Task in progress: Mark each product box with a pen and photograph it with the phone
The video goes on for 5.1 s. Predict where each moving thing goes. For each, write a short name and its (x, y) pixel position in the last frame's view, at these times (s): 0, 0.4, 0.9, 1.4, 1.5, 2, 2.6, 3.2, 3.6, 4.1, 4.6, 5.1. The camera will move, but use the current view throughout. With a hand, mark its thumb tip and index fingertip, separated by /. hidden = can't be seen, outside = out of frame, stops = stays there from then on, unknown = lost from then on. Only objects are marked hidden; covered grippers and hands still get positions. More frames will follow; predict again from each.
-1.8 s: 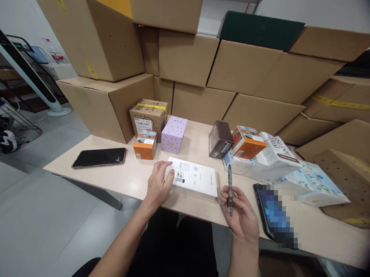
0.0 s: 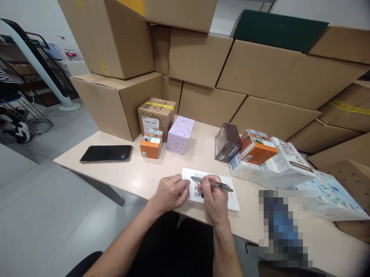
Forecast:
flat white box: (207, 189) (206, 188) (206, 183) (205, 181) (205, 181) (204, 182) (220, 185) (220, 185) (219, 184) (219, 184) (219, 185) (200, 180)
pen: (213, 184) (218, 185) (247, 205) (235, 198) stops
rugged black phone: (282, 226) (282, 226) (282, 226) (282, 226) (283, 225) (281, 231) (205, 200) (202, 196) (202, 194) (202, 193) (203, 195) (231, 204)
left hand: (186, 186)/(190, 185) (186, 186)/(190, 184) (183, 178)/(186, 176) (181, 177)/(184, 175) (181, 176)/(184, 175) (180, 178)/(184, 177) (180, 186)/(186, 178) (184, 190)/(190, 180) (184, 191)/(191, 179) (184, 190)/(191, 179) (181, 187)/(186, 174) (186, 188)/(183, 166)
right hand: (204, 178)/(201, 183) (209, 179)/(207, 182) (242, 203)/(242, 193) (256, 210)/(276, 205) (263, 218)/(293, 220) (267, 224)/(293, 227) (193, 204)/(213, 193) (192, 203)/(211, 191) (192, 203)/(210, 191) (193, 204)/(211, 192) (193, 205)/(211, 193) (218, 212)/(240, 200)

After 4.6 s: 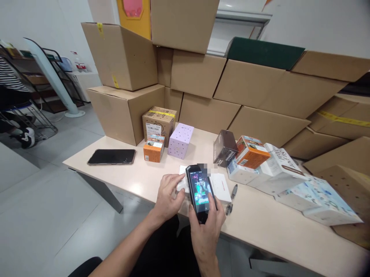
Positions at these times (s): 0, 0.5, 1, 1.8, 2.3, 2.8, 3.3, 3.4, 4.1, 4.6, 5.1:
flat white box: (217, 185) (199, 182) (204, 184) (186, 132) (183, 129) stops
rugged black phone: (201, 192) (226, 200) (272, 220) stops
dark brown snack box: (225, 148) (225, 148) (225, 148) (225, 148) (225, 148) (216, 139) (198, 180) (193, 182) (196, 182) (194, 182) (198, 177)
left hand: (182, 188)/(186, 175) (186, 189)/(184, 168) (191, 196)/(191, 170) (182, 154)/(174, 136) (223, 155)/(226, 145) (228, 148)/(221, 141) (188, 180)/(188, 163) (181, 182)/(180, 167) (174, 166)/(174, 162) (177, 173)/(174, 159) (181, 186)/(173, 154)
right hand: (192, 205)/(209, 193) (216, 211)/(236, 200) (263, 224)/(281, 222) (269, 221)/(283, 218) (240, 213)/(241, 208) (236, 209)/(232, 205) (234, 207)/(233, 206) (233, 205)/(232, 204) (212, 203)/(220, 188) (214, 205)/(216, 192) (221, 202)/(225, 192)

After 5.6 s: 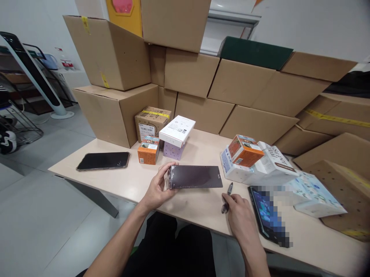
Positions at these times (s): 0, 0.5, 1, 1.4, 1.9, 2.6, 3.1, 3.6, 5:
pen: (228, 197) (232, 192) (232, 194) (238, 187) (223, 180) (221, 180) (237, 200) (228, 187) (228, 187)
rugged black phone: (268, 215) (268, 215) (268, 215) (268, 215) (268, 215) (268, 215) (268, 215) (268, 215) (210, 197)
left hand: (178, 189)/(174, 164) (171, 192)/(184, 185) (177, 198)/(189, 194) (199, 199)/(203, 190) (199, 200)/(202, 190) (200, 199)/(201, 189) (199, 199)/(201, 189) (198, 197)/(200, 188) (193, 198)/(195, 184)
right hand: (233, 205)/(221, 195) (228, 200)/(223, 194) (228, 193)/(230, 193) (230, 184)/(226, 180) (212, 179)/(209, 183) (210, 179)/(208, 183) (236, 199)/(234, 188) (243, 202)/(257, 196) (200, 210)/(221, 197)

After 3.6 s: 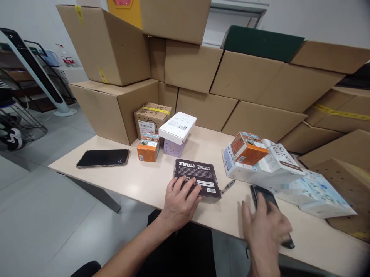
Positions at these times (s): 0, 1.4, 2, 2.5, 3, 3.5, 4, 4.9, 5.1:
rugged black phone: (269, 208) (210, 196) (211, 196) (210, 195) (210, 194) (210, 194) (214, 197) (279, 223) (284, 229)
dark brown snack box: (197, 178) (189, 174) (189, 174) (189, 173) (189, 173) (189, 173) (190, 174) (197, 178) (197, 178)
left hand: (198, 195)/(201, 186) (192, 197)/(195, 182) (193, 196)/(197, 182) (193, 195)/(197, 181) (194, 194)/(197, 181) (193, 195)/(197, 180) (193, 195)/(196, 180) (177, 172)/(175, 164) (178, 174)/(178, 164)
right hand: (245, 201)/(259, 195) (200, 209)/(222, 196) (200, 208)/(221, 196) (200, 207)/(223, 194) (200, 207)/(224, 193) (200, 207)/(225, 194) (205, 210)/(230, 197) (266, 225)/(288, 222) (235, 214)/(242, 200)

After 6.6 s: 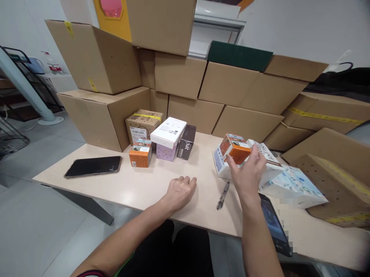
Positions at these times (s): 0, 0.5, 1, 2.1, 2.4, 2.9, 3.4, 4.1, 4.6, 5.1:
small orange box: (236, 149) (194, 180) (196, 181) (192, 182) (195, 187) (194, 182) (193, 180) stops
left hand: (193, 184)/(193, 182) (176, 170)/(177, 160) (177, 174)/(183, 173) (184, 203)/(189, 175) (187, 201)/(188, 174) (188, 194)/(186, 171) (184, 196)/(186, 171) (191, 196)/(186, 171) (188, 195)/(187, 175) (194, 193)/(196, 180)
right hand: (228, 156)/(253, 144) (204, 187)/(213, 165) (208, 182)/(208, 180) (198, 192)/(201, 177) (206, 192)/(204, 178) (195, 198)/(207, 171) unknown

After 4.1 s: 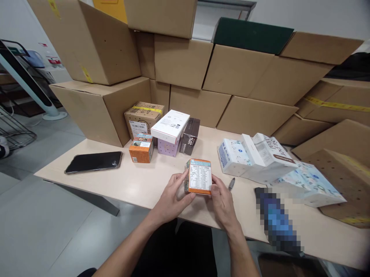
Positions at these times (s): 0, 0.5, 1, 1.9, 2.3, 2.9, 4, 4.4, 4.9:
pen: (231, 185) (226, 196) (222, 191) (219, 172) (214, 172) (240, 179) (225, 184) stops
rugged black phone: (279, 222) (279, 222) (279, 222) (279, 222) (279, 222) (279, 222) (275, 217) (266, 215) (212, 194)
left hand: (194, 194)/(189, 168) (191, 193)/(190, 172) (197, 191)/(200, 178) (194, 190)/(194, 179) (194, 191)/(195, 180) (194, 190)/(195, 179) stops
right hand: (212, 184)/(207, 174) (230, 186)/(227, 180) (231, 190)/(227, 190) (202, 169)/(202, 174) (199, 169)/(200, 175) (221, 168)/(218, 173) (263, 214)/(297, 217) (255, 217)/(285, 215) (203, 204)/(231, 187)

